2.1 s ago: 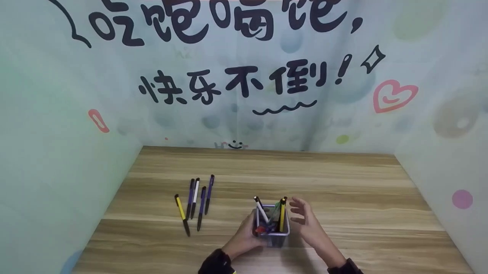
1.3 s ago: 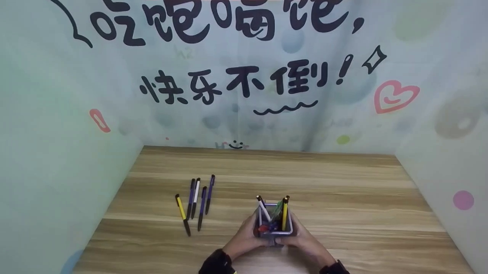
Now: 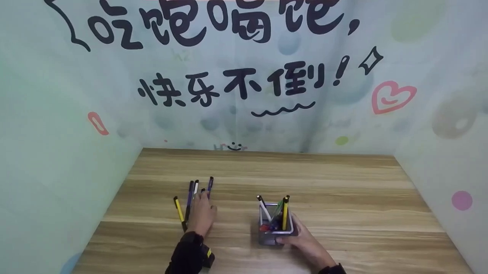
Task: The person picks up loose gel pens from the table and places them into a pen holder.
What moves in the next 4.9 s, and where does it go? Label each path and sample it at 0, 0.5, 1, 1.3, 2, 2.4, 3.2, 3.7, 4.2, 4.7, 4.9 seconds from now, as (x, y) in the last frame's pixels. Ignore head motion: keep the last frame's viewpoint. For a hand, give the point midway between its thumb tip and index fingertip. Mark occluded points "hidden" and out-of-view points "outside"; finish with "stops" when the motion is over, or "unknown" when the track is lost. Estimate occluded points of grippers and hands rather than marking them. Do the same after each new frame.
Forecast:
purple gel pen: (210, 190) (213, 192) (226, 187) (238, 186) (258, 210) (263, 217) (267, 219) stops
left hand: (210, 193) (211, 198) (226, 189) (241, 186) (262, 203) (266, 208) (260, 212) (255, 206) (211, 200) (202, 201) (202, 202)

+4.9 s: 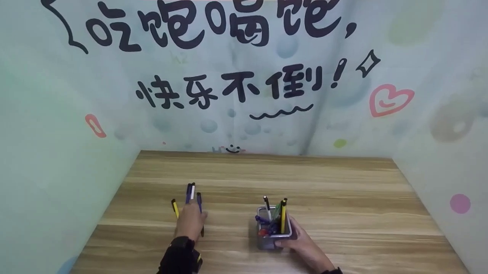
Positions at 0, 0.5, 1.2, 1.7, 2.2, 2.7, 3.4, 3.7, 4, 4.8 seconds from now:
purple gel pen: (201, 211) (204, 210) (225, 191) (268, 201) (277, 212) (278, 216) (281, 216) stops
left hand: (200, 205) (204, 209) (224, 184) (266, 190) (280, 205) (280, 198) (277, 195) (269, 193) (249, 192) (183, 211)

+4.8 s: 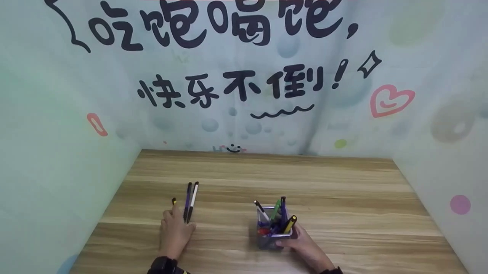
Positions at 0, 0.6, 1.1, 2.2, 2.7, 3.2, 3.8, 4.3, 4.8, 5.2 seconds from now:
yellow gel pen: (175, 205) (179, 217) (193, 205) (256, 219) (260, 221) (263, 221) (266, 225) stops
left hand: (183, 209) (178, 219) (196, 207) (260, 215) (259, 212) (264, 212) (261, 216) (222, 206) (193, 204) (193, 205)

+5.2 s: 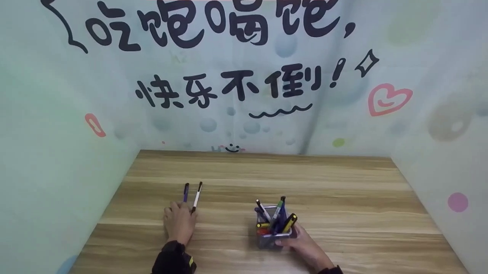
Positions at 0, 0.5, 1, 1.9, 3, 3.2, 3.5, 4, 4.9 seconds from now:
white gel pen: (196, 200) (202, 196) (221, 215) (253, 229) (254, 222) (256, 222) (256, 221) (260, 225) (263, 230)
left hand: (192, 205) (194, 203) (235, 216) (259, 221) (239, 206) (240, 208) (242, 206) (250, 207) (254, 215)

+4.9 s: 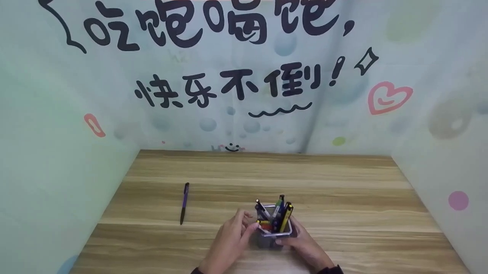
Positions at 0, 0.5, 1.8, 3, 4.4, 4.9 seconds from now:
purple gel pen: (185, 203) (185, 203) (206, 210) (254, 216) (266, 216) (266, 216)
left hand: (254, 214) (212, 206) (206, 213) (260, 215) (245, 205) (255, 225)

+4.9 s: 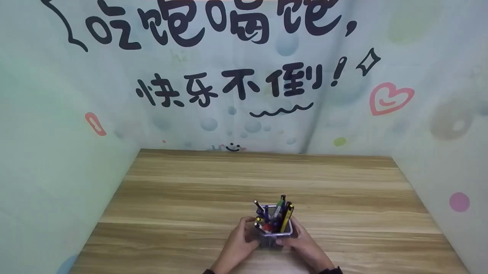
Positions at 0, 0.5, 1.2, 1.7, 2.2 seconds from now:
mesh pen holder: (274, 228) (274, 227) (272, 218) (268, 200) (268, 189)
left hand: (256, 225) (261, 227) (259, 220) (252, 207) (253, 203)
right hand: (278, 219) (278, 219) (278, 214) (274, 207) (274, 200)

